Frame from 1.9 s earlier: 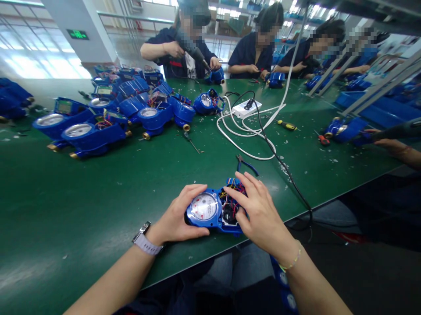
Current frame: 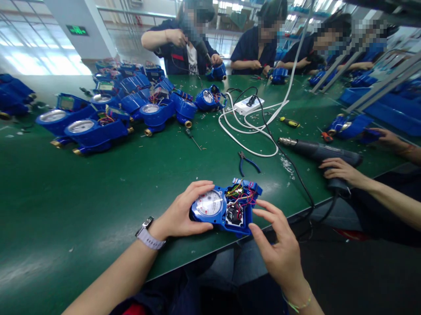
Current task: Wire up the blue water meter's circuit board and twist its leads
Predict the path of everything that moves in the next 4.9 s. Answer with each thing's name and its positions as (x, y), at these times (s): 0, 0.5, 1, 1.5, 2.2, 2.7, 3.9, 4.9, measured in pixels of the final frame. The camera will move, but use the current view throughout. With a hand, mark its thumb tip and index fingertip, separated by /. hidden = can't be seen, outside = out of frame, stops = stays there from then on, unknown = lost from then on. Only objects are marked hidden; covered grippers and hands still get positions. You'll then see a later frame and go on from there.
LCD circuit board in blue holder: (248, 186) (248, 186) (248, 186) (253, 184) (266, 230) (267, 231) (270, 229) (273, 226)
right hand: (253, 222)/(252, 211) (252, 221)/(252, 205) (267, 191)/(265, 179) (256, 189)/(247, 172) (253, 242)/(276, 211) (255, 244)/(275, 215) (259, 239)/(269, 213) (263, 234)/(270, 209)

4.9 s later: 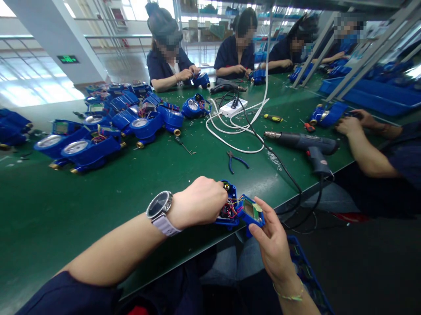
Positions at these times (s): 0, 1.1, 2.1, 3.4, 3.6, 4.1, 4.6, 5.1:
LCD circuit board in blue holder: (252, 212) (251, 212) (245, 187) (238, 182) (239, 182) (238, 184) stops
left hand: (218, 203)/(216, 205) (219, 203)/(217, 204) (218, 200)/(216, 198) (218, 186)/(219, 188) (218, 185)/(219, 186) (216, 183)/(216, 183) (224, 203)/(220, 205) (222, 202)/(220, 204)
right hand: (249, 222)/(255, 199) (249, 223)/(253, 201) (243, 201)/(247, 176) (237, 188)/(240, 172) (237, 189)/(241, 173) (235, 191)/(238, 176) (238, 190)/(239, 178) (240, 189)/(239, 179)

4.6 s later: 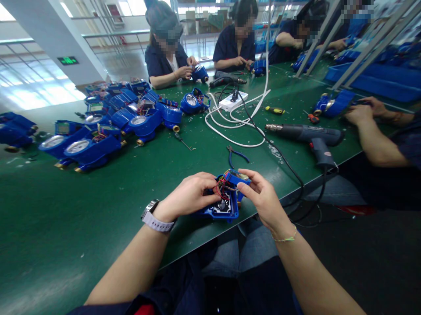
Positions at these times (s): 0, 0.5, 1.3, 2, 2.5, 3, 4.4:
blue water meter with dial and wires: (212, 200) (213, 201) (212, 201) (211, 201) (212, 200) (214, 206) (192, 186)
LCD circuit board in blue holder: (237, 179) (238, 180) (239, 180) (245, 184) (247, 186) (247, 216) (207, 214)
left hand: (222, 197)/(219, 199) (220, 196)/(218, 198) (216, 181)/(218, 184) (209, 184)/(218, 183) (214, 180)/(214, 184) (217, 223)/(213, 205) (174, 202)/(182, 195)
right hand: (236, 184)/(238, 172) (238, 183)/(238, 173) (238, 182)/(238, 173) (250, 175)/(242, 176) (248, 187)/(247, 177) (241, 233)/(253, 206) (201, 222)/(215, 197)

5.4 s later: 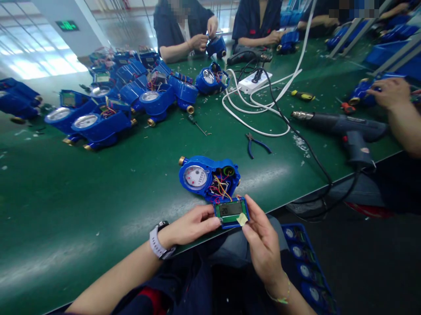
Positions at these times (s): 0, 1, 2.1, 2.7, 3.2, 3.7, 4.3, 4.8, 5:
LCD circuit board in blue holder: (232, 213) (226, 212) (206, 218) (211, 219) (204, 218) (202, 222) (201, 222) (210, 218) (204, 216)
left hand: (222, 219)/(221, 227) (222, 217)/(219, 223) (205, 193)/(209, 207) (213, 224)/(212, 211) (215, 236)/(211, 201) (202, 223)/(212, 212) (199, 212)/(213, 225) (207, 223)/(224, 207) (197, 215)/(222, 209)
right hand: (245, 221)/(247, 198) (238, 211)/(236, 197) (219, 208)/(212, 203) (226, 211)/(216, 206) (217, 216)/(210, 210) (220, 211)/(212, 210) (226, 205)/(217, 206) (235, 205)/(233, 191) (234, 208)/(234, 192)

